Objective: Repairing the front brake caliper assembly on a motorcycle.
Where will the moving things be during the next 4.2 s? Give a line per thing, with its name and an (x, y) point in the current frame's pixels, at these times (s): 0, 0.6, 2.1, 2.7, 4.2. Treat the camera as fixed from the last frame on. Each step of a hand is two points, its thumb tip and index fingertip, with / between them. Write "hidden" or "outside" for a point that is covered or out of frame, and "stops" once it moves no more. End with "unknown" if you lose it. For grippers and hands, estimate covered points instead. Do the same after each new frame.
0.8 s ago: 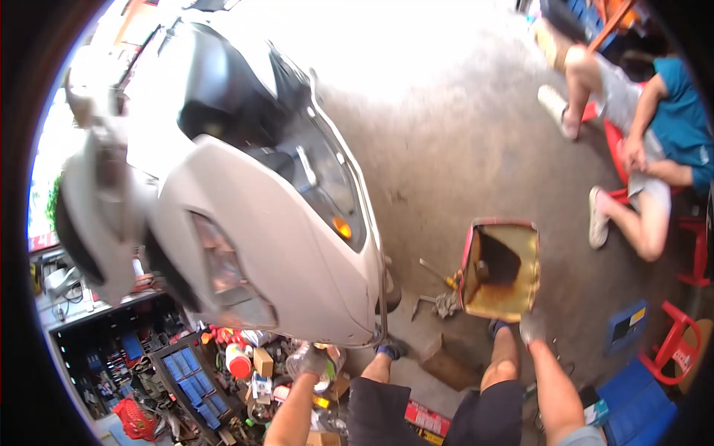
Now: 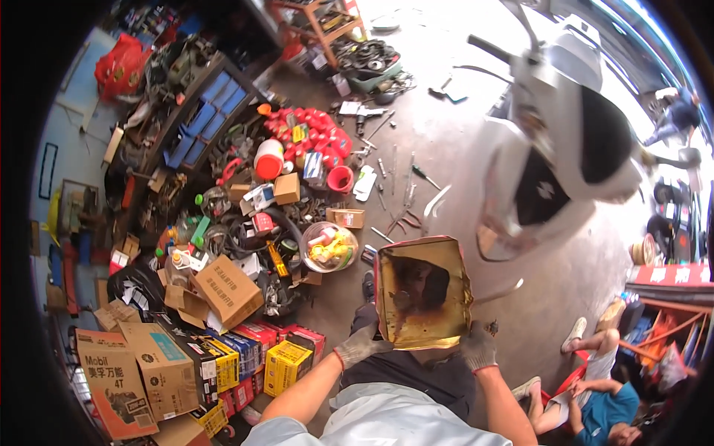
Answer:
square red-and-gold metal oil pan: (423, 293) (273, 205) (269, 52) (268, 49) (248, 95)
left hand: (394, 346)/(391, 325) (281, 266)/(284, 255) (269, 63)/(275, 64) (277, 56)/(280, 55) (268, 93)/(269, 98)
right hand: (468, 330)/(472, 329) (327, 202)/(339, 207) (419, 43)/(423, 49) (370, 17)/(372, 20) (385, 32)/(389, 33)

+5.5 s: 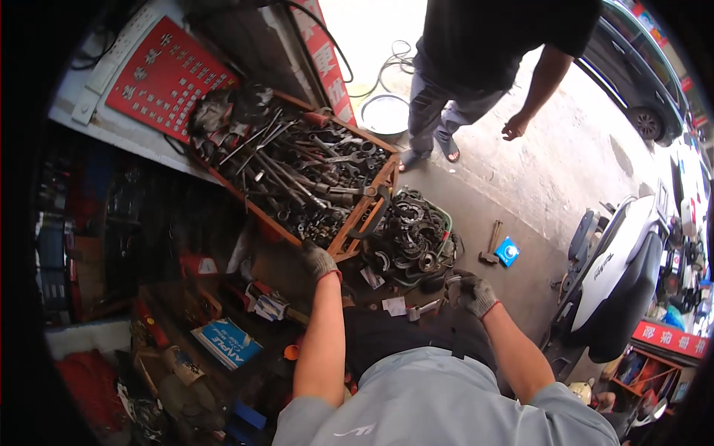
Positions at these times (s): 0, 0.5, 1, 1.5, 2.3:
small dark metal brake part: (454, 290) (477, 297) (493, 322) (494, 322) hidden
left hand: (305, 237)/(303, 243) (282, 246)/(279, 254) (281, 246)/(278, 255) (285, 242)/(286, 252) (291, 239)/(292, 250)
right hand: (463, 275)/(455, 270) (480, 291)/(479, 280) (493, 312)/(488, 306) (489, 307)/(485, 310) (469, 297)/(467, 300)

